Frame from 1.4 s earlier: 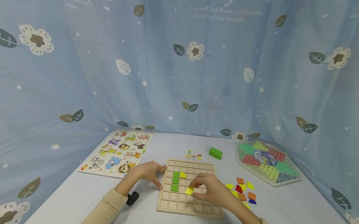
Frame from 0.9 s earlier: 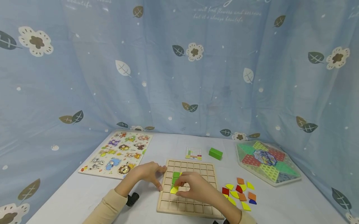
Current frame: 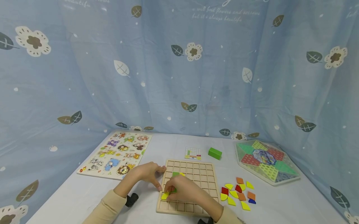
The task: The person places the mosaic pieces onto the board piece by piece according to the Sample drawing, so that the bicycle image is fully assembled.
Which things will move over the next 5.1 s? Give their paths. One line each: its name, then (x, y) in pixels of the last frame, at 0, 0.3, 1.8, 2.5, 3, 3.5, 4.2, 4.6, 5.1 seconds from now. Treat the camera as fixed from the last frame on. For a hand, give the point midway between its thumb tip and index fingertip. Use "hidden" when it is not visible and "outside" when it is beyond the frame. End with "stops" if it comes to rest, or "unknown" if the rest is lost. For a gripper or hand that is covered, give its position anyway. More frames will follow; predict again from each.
yellow quarter-circle mosaic piece: (229, 186) (229, 186) (229, 186) (229, 186) (228, 186) (229, 186) (228, 184) (220, 182) (201, 186)
right hand: (164, 199) (164, 199) (203, 198) (226, 189) (227, 190) (227, 190) (227, 187) (219, 185) (200, 189)

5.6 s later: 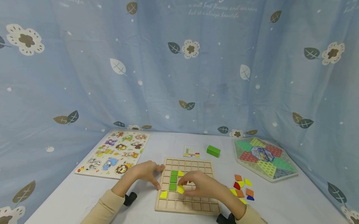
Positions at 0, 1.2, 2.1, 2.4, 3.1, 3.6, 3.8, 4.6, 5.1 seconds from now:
yellow quarter-circle mosaic piece: (180, 189) (171, 194) stops
yellow quarter-circle mosaic piece: (222, 195) (222, 195) (222, 195) (222, 195) (222, 195) (222, 195) (222, 194) (220, 190) (208, 195)
right hand: (179, 192) (168, 198) (170, 197) (179, 194) (212, 193) (221, 196) (220, 197) (219, 193) (207, 199)

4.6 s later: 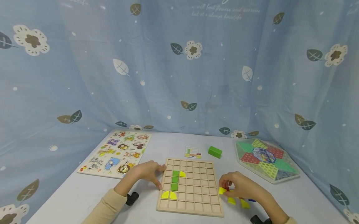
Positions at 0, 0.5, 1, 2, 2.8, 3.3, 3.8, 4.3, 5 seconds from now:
yellow quarter-circle mosaic piece: (222, 190) (210, 196) (194, 200) (166, 199) (167, 200) (165, 202) stops
right hand: (221, 194) (209, 200) (192, 204) (163, 204) (165, 203) (163, 206) (162, 207) (165, 204) (195, 197)

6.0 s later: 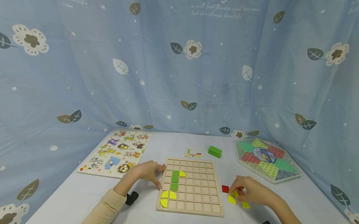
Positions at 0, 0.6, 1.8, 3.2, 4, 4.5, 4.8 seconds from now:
yellow quarter-circle mosaic piece: (232, 200) (231, 199) (207, 200) (172, 198) (171, 202) stops
right hand: (232, 199) (230, 204) (206, 205) (168, 202) (170, 206) (170, 206) (174, 198)

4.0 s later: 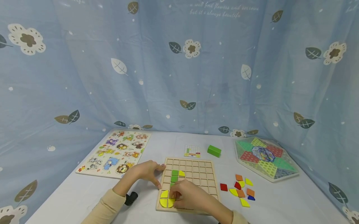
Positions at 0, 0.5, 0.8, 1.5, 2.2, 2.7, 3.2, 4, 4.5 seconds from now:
orange square mosaic piece: (239, 177) (239, 177) (239, 177) (239, 177) (239, 177) (239, 176) (239, 169) (220, 171) (205, 178)
right hand: (170, 206) (169, 206) (173, 197) (204, 187) (231, 178) (236, 180) (234, 177) (218, 175) (202, 181)

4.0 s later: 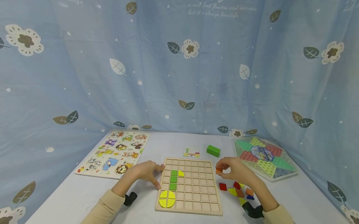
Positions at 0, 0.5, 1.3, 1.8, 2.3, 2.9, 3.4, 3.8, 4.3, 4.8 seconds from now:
orange square mosaic piece: (219, 171) (204, 178) (182, 190) (181, 195) stops
right hand: (217, 175) (201, 181) (178, 195) (177, 199) (177, 199) (177, 200) (184, 195) (196, 191) (217, 193) (234, 197)

